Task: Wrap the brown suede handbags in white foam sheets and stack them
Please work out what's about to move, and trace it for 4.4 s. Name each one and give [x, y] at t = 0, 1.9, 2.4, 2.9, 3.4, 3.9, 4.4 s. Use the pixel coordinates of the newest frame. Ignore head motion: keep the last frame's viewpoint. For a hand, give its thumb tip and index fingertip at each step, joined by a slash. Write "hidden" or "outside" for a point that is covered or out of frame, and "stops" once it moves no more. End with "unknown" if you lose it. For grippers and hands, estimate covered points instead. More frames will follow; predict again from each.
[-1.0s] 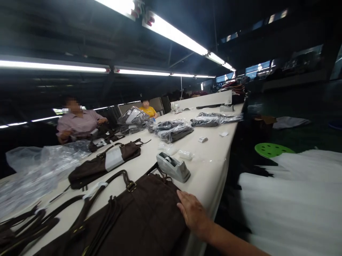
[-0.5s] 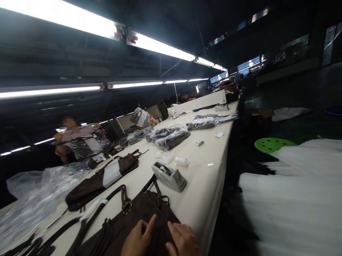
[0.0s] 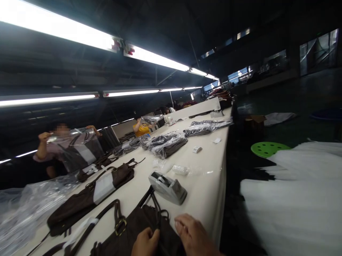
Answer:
brown suede handbag: [131, 236] [120, 243] [119, 244] [119, 246] outside outside outside
left hand: [156, 228]/[152, 242] [152, 237]/[154, 248] unknown

